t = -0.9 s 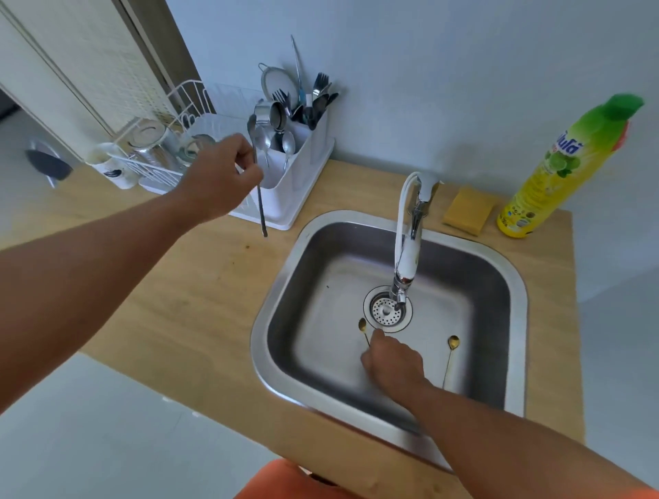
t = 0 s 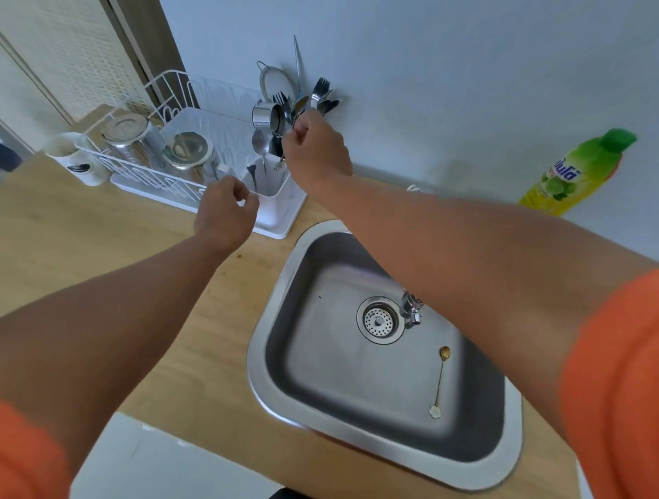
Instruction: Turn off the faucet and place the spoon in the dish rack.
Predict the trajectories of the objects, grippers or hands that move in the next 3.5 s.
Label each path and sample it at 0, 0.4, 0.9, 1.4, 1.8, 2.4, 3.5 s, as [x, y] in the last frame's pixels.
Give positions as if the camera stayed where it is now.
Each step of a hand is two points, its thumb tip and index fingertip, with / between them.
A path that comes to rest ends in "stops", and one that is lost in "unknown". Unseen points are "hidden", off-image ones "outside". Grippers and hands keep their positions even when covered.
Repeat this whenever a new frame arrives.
small gold spoon: [297, 121] [281, 147] hidden hidden hidden hidden hidden
small gold spoon with flower-shaped end: [440, 383] [440, 383] [440, 383] [440, 383] [446, 380] [391, 371] [274, 154]
left hand: [250, 195]/[245, 197] [240, 240]/[235, 241] [248, 267]/[247, 264] [254, 291]/[252, 265] [254, 288]/[251, 256] stops
right hand: [295, 132]/[296, 139] [284, 159]/[280, 164] [305, 193]/[300, 204] [372, 353]/[366, 351] [442, 381]/[453, 367] [392, 365]/[396, 369] [281, 147]/[282, 152]

